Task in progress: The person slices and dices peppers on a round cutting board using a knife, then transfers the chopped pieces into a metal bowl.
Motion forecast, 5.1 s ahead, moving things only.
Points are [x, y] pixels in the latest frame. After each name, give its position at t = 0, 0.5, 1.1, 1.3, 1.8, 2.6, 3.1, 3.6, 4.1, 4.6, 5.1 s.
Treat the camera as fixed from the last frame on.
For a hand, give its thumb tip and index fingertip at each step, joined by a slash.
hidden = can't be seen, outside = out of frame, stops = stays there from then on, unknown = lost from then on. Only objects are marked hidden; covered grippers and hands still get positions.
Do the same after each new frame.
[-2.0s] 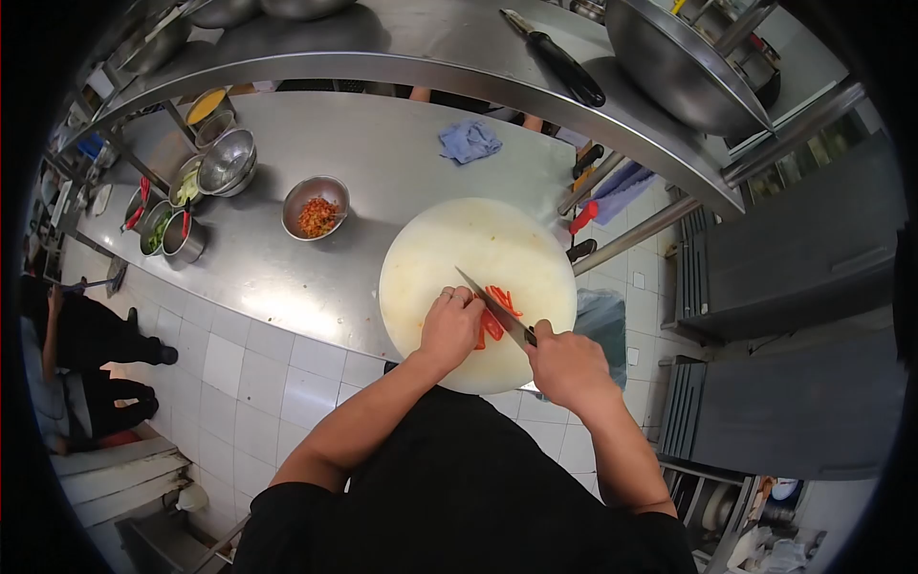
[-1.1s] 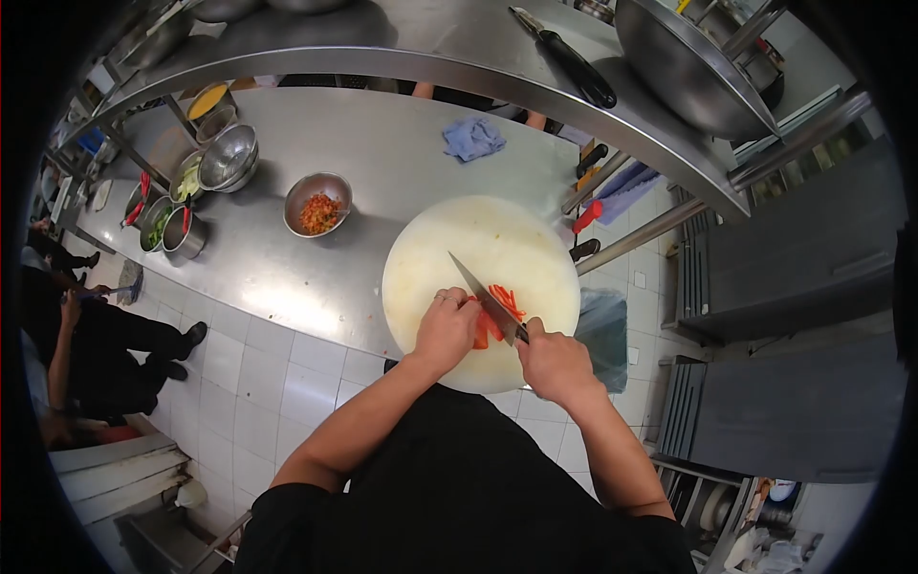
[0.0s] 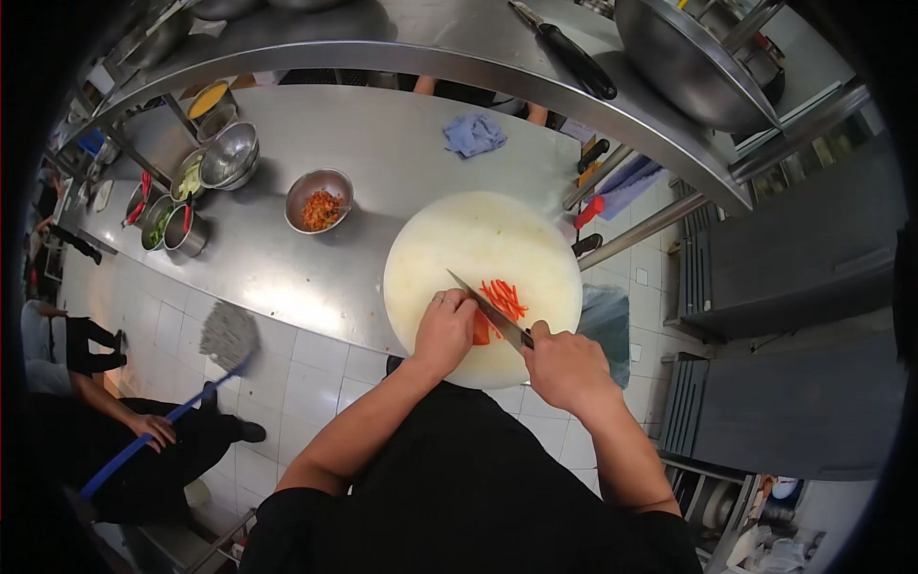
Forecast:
chef's knife with black handle: [496, 316] [490, 310] [489, 314] [486, 312] [483, 316] [484, 320] [482, 323] [476, 318] stops
left hand: [469, 308]/[472, 304] [470, 310]/[473, 306] [468, 312]/[471, 306] [464, 313]/[467, 307] [462, 317]/[465, 309] [458, 324]/[462, 314] [456, 326]/[459, 317] [457, 324]/[459, 316] [455, 326]/[455, 319] stops
right hand: [524, 349]/[541, 341] [521, 342]/[536, 335] [519, 345]/[536, 338] [517, 344]/[532, 336] [520, 350]/[536, 341] [518, 351]/[533, 341] [514, 357]/[531, 347] [512, 349]/[527, 339] [512, 357]/[528, 349] [514, 359]/[530, 351] [507, 349]/[523, 340]

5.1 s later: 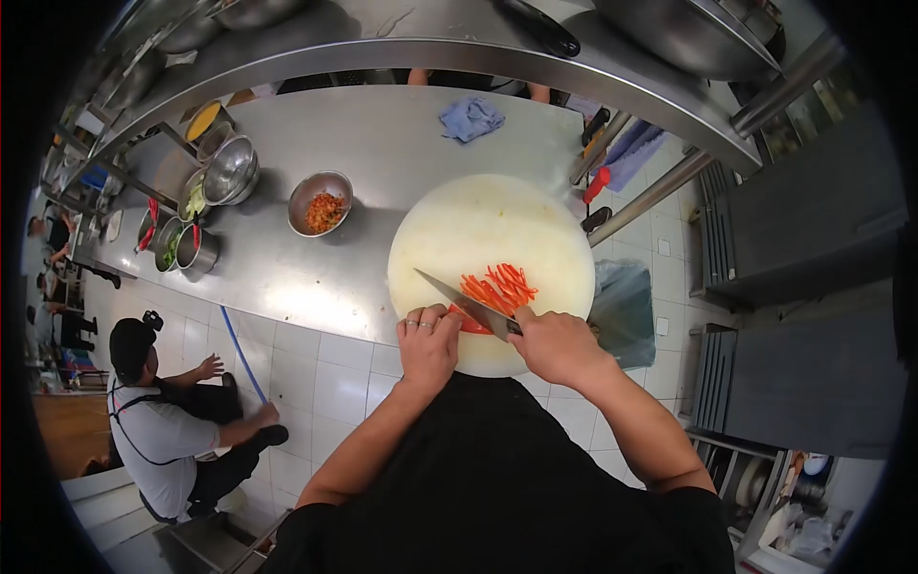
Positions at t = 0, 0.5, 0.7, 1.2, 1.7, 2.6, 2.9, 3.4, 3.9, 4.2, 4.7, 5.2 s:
chef's knife with black handle: [478, 310] [470, 314] [469, 312] [468, 312] [462, 317] [485, 310] [487, 328] [486, 354] [496, 358] [587, 321] [577, 332] [538, 301]
red pepper pieces: [495, 296] [494, 296] [494, 294] [495, 296] [494, 297] [494, 298] [498, 295] [507, 296] [517, 296] [507, 312] [508, 313] [507, 292]
left hand: [456, 320]/[457, 314] [454, 320]/[457, 310] [453, 320]/[455, 311] [453, 320]/[454, 314] [451, 322]/[452, 316] [455, 321]/[451, 303] [502, 381]/[498, 334] [500, 334]/[499, 296] [513, 307]/[519, 287] [541, 268]/[551, 252] [498, 328]/[509, 290] [516, 309]/[500, 263]
right hand: [514, 336]/[530, 325] [510, 340]/[525, 329] [512, 336]/[529, 324] [509, 340]/[525, 330] [506, 344]/[523, 333] [525, 349]/[545, 337] [530, 368]/[548, 354] [519, 388]/[537, 371] [521, 394]/[539, 380] [578, 378]/[583, 381] [581, 386]/[587, 389] [554, 368]/[565, 343]

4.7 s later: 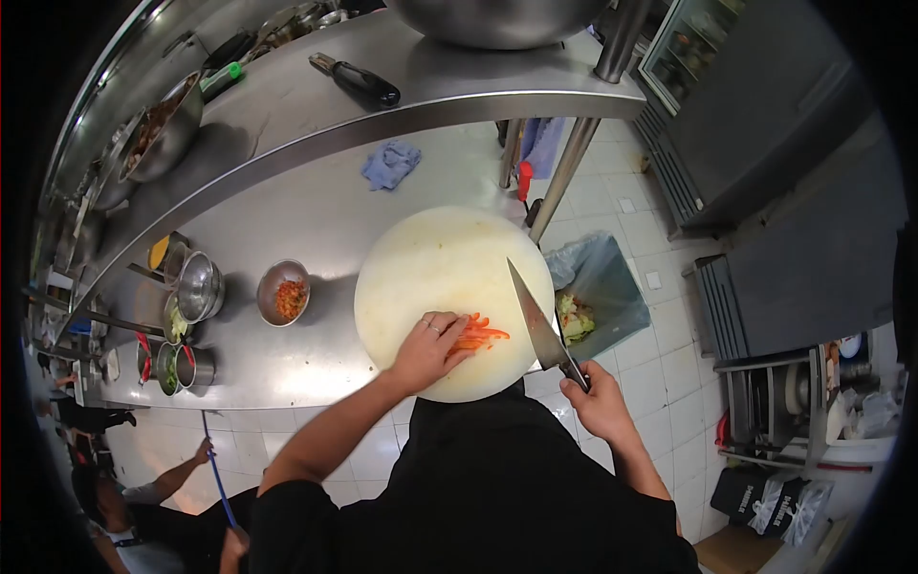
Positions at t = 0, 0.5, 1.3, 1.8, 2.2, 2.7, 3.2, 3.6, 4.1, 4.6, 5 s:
chef's knife with black handle: [542, 329] [491, 316] [466, 310] [460, 314] [465, 308] [456, 321] [451, 314] [445, 319] [450, 325] [448, 336] [444, 339]
red pepper pieces: [473, 334] [466, 316] [464, 320] [466, 322] [463, 327] [463, 322] [460, 322] stops
left hand: [470, 351]/[467, 313] [480, 328]/[449, 293] [453, 316]/[450, 311] [452, 317]/[449, 312] [450, 317]/[445, 314] [444, 322]/[440, 316] [439, 321]/[437, 317] [437, 325]/[435, 319] [431, 326]/[428, 320] [427, 329]/[425, 324] [425, 334]/[424, 330]
right hand: [564, 377]/[572, 377] [529, 371]/[530, 344] [513, 341]/[518, 330] [506, 341]/[516, 332] [499, 331]/[516, 322] [494, 346]/[510, 336] [486, 336]/[502, 327] [484, 342]/[500, 332] [488, 351]/[508, 338] [483, 360]/[502, 348] [481, 365]/[500, 353]

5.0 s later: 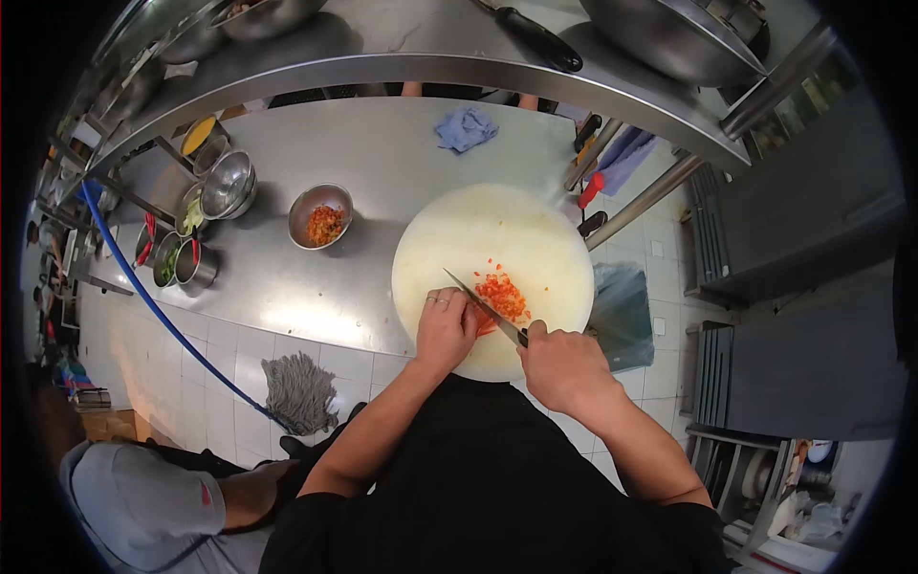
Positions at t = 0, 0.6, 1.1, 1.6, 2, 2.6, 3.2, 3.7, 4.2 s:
chef's knife with black handle: [492, 311] [483, 304] [480, 307] [480, 318] [476, 323] [472, 320] [463, 329] [464, 331] [458, 335]
left hand: [465, 302]/[466, 298] [466, 307]/[467, 300] [463, 313]/[465, 306] [462, 320]/[463, 312] [461, 324]/[461, 316] [456, 328]/[458, 321] [449, 334]/[451, 328] [444, 337]/[446, 330] [439, 343]/[438, 333]
right hand: [522, 349]/[542, 343] [513, 333]/[531, 328] [513, 339]/[530, 334] [514, 353]/[534, 345] [513, 359]/[532, 351] [510, 353]/[526, 344] [503, 360]/[520, 353] stops

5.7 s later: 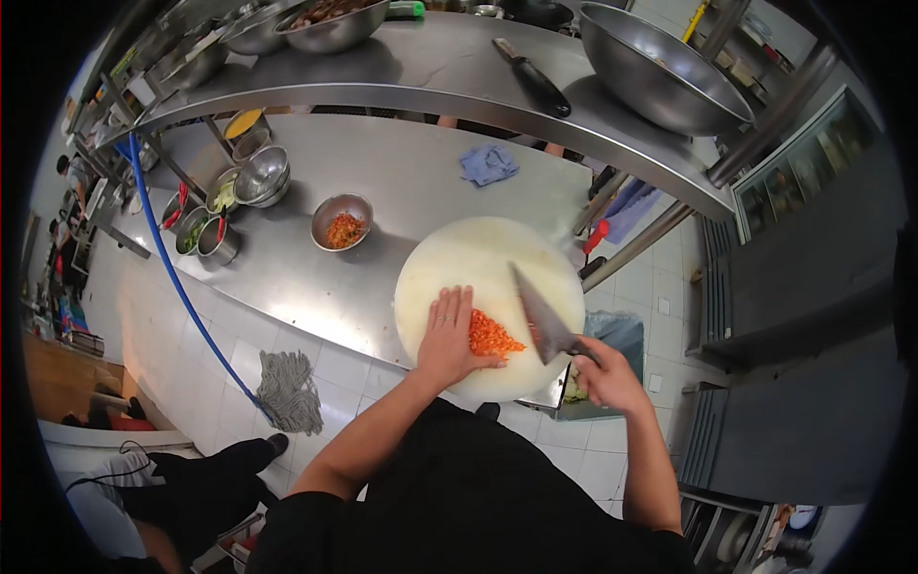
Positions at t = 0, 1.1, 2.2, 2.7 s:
chef's knife with black handle: [545, 320] [348, 228] [364, 217] [561, 303]
red pepper pieces: [489, 336] [340, 221] [336, 225] [344, 229]
left hand: [501, 359]/[458, 284] [342, 192]/[342, 186] [327, 196]/[314, 178] [319, 223]/[324, 226]
right hand: [576, 355]/[572, 337] [350, 245]/[353, 244] [374, 243]/[382, 234] [565, 340]/[581, 317]

